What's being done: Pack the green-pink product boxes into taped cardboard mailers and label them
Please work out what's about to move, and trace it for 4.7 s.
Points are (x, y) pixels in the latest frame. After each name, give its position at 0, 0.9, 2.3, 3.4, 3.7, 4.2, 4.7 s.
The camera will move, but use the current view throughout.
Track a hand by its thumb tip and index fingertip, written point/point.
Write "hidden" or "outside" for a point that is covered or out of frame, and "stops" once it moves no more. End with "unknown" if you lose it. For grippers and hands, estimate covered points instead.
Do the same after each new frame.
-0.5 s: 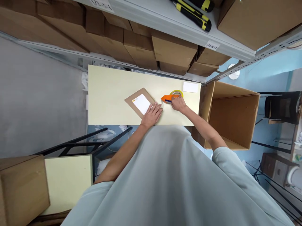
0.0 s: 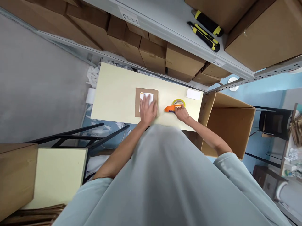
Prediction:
small brown cardboard mailer: (147, 103) (144, 106) (141, 108) (147, 105) (145, 108) stops
orange and blue tape dispenser: (175, 107) (183, 100) (177, 82) (166, 15) stops
left hand: (157, 106)/(156, 101) (157, 110)/(157, 101) (157, 109)/(157, 101) (137, 101)/(131, 92) (140, 112)/(131, 105) (146, 113)/(133, 107) unknown
right hand: (177, 112)/(176, 108) (183, 106)/(185, 101) (172, 85)/(179, 83) (173, 63)/(175, 53) (164, 108)/(166, 107) (152, 105)/(155, 101) (151, 112)/(158, 102)

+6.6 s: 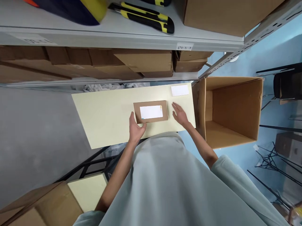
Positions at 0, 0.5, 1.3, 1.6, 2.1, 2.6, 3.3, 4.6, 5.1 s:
white label with yellow mark: (180, 90) (180, 90) (178, 91) (178, 90) (177, 90) (166, 93) (166, 94) (114, 130) (110, 149)
left hand: (146, 122)/(135, 110) (165, 111)/(162, 100) (178, 100)/(174, 92) (179, 100)/(174, 91) (179, 90)/(176, 91) (158, 89)/(159, 92) (158, 92)/(158, 95) (108, 162)/(118, 153) (105, 157)/(109, 155)
right hand: (173, 111)/(170, 103) (175, 97)/(172, 94) (185, 91)/(185, 92) (186, 90)/(184, 93) (184, 91)/(181, 91) (174, 93)/(171, 86) (173, 94)/(171, 86) (110, 143)/(132, 143) (108, 142)/(122, 134)

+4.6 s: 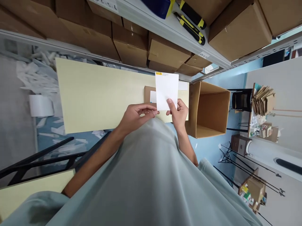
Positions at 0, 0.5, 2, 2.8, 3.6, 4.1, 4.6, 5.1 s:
white label with yellow mark: (167, 91) (151, 109) (153, 103) (165, 96) (169, 100) (164, 110) (164, 103) (159, 97)
left hand: (161, 112)/(158, 113) (153, 112)/(150, 113) unknown
right hand: (168, 97)/(170, 106) (153, 101)/(155, 102) (164, 109)/(164, 112) (168, 111)/(166, 112) (174, 101)/(174, 104) (173, 114)/(172, 117) (168, 100)/(169, 102) (159, 92)/(162, 94)

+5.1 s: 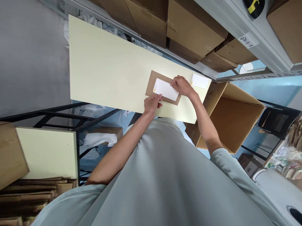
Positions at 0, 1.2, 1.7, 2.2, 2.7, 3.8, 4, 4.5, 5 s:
small brown cardboard mailer: (164, 88) (164, 88) (164, 88) (164, 88) (164, 88) (164, 88) (164, 88) (166, 90) (167, 108)
left hand: (162, 94)/(161, 98) (161, 91)/(160, 95) (160, 87)/(163, 79) (159, 94)/(163, 82) (161, 94)/(166, 82) (163, 100)/(166, 88) (158, 100)/(157, 86) (156, 99)/(152, 92) (155, 103)/(153, 105)
right hand: (169, 84)/(172, 87) (171, 85)/(170, 86) (162, 90)/(166, 82) (170, 97)/(177, 89) (173, 97)/(179, 89) (169, 96)/(171, 87) (176, 98)/(180, 91) (173, 106)/(178, 98) (180, 111)/(177, 115)

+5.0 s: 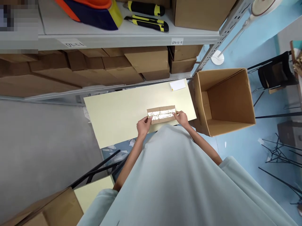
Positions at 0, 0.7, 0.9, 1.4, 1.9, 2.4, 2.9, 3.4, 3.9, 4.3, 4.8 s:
small brown cardboard mailer: (161, 114) (164, 127) (182, 121) (231, 104) (209, 100) (197, 97) (197, 96) (197, 96) hidden hidden hidden
white label with yellow mark: hidden hidden hidden (236, 103) (212, 98) hidden hidden hidden hidden hidden hidden
left hand: (151, 116)/(152, 119) (154, 122)/(154, 118) (171, 118)/(169, 112) (221, 109)/(223, 104) (205, 98)/(206, 95) (193, 97)/(193, 93) (199, 105)/(198, 105) (208, 94)/(207, 95) (112, 225)/(118, 206) outside outside
right hand: (173, 111)/(174, 116) (175, 133)/(175, 136) (189, 130)/(187, 130) unknown

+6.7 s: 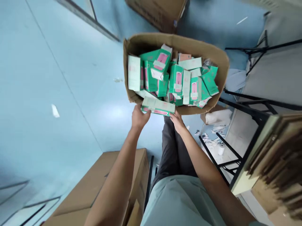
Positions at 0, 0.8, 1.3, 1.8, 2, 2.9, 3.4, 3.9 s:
green-pink product box: (159, 107) outside outside outside outside outside outside outside
left hand: (149, 110)/(145, 105) outside/(259, 206) outside outside outside outside outside outside
right hand: (167, 110)/(168, 106) outside outside outside outside outside outside outside

